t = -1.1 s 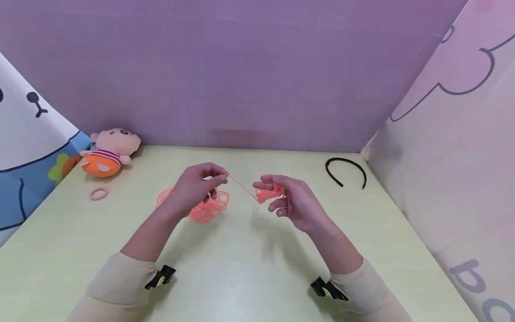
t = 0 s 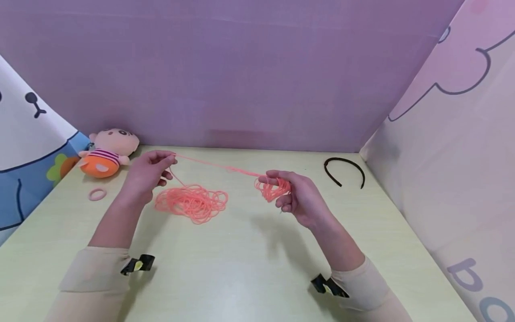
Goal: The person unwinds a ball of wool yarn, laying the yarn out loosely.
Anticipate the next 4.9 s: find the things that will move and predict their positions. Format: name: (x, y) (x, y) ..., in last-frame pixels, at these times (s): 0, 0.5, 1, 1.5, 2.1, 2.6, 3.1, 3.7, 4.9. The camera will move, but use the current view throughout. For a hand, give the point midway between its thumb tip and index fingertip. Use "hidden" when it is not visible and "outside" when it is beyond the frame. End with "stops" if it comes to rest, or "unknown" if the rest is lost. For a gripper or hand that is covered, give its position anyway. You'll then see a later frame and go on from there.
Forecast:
coral pink wool yarn: (195, 203) (195, 203) (195, 203) (195, 203) (195, 203) (183, 198) (178, 199) (201, 206) (195, 203)
left hand: (173, 156) (155, 153) (139, 153) (124, 155) (164, 154) (251, 198) (242, 192) (213, 176) (152, 154)
right hand: (271, 175) (281, 169) (286, 169) (295, 165) (280, 171) (273, 173) (273, 171) stops

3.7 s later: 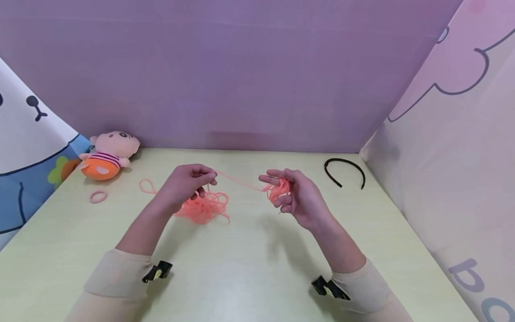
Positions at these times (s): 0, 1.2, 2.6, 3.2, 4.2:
coral pink wool yarn: (202, 207) (195, 205) (186, 202) (179, 201) (197, 204)
left hand: (214, 177) (152, 156) (265, 191) (247, 177) (182, 164)

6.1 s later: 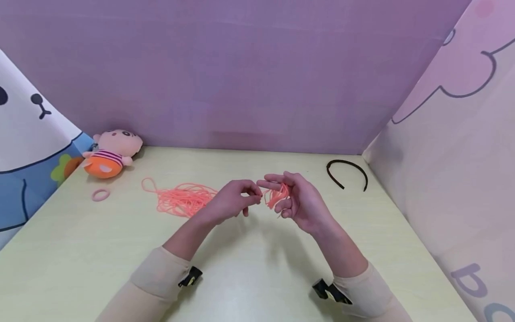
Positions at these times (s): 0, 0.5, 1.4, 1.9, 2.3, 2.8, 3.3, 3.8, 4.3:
coral pink wool yarn: (188, 199) (179, 199) (208, 210) (201, 203) (198, 202) (197, 202) (198, 203) (202, 204) (185, 196)
left hand: (259, 198) (242, 179) (235, 172) (208, 163) (182, 156) (158, 148) (156, 149) (206, 164) (256, 201)
right hand: (273, 176) (271, 175) (280, 172) (283, 171) (284, 170) (284, 171) (280, 172) (273, 176) (272, 177)

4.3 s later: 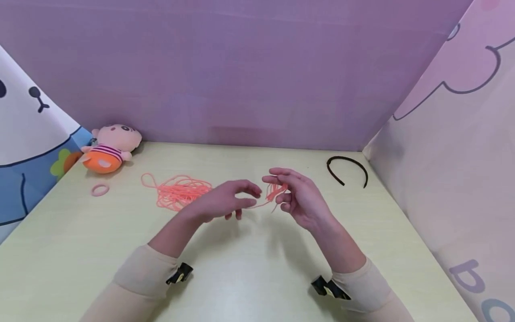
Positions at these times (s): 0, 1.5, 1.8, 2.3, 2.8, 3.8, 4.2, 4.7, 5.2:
coral pink wool yarn: (185, 192) (201, 200) (200, 199) (199, 199) (199, 199) (181, 192) (205, 204) (200, 199) (197, 198)
left hand: (256, 198) (212, 164) (205, 160) (193, 155) (195, 154) (244, 190) (226, 173) (205, 157) (178, 144)

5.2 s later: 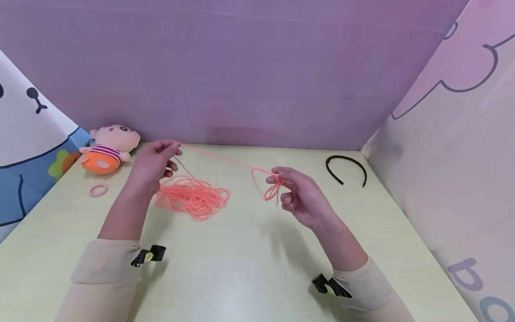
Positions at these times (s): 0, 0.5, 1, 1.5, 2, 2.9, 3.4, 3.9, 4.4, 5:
coral pink wool yarn: (196, 198) (196, 198) (196, 198) (196, 198) (203, 203) (203, 207) (201, 201) (197, 199) stops
left hand: (177, 145) (150, 137) (130, 135) (133, 137) (222, 163) (239, 178) (215, 162) (188, 150) (159, 142) (149, 141)

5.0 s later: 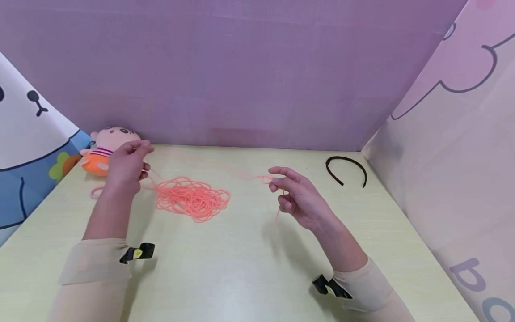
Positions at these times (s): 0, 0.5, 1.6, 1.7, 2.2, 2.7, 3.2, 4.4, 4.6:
coral pink wool yarn: (196, 199) (205, 206) (177, 194) (203, 207) (202, 203) (201, 202) (198, 201) stops
left hand: (149, 143) (231, 170) (236, 173) (232, 170) (214, 161) (206, 155) (180, 147) (139, 148) (153, 150)

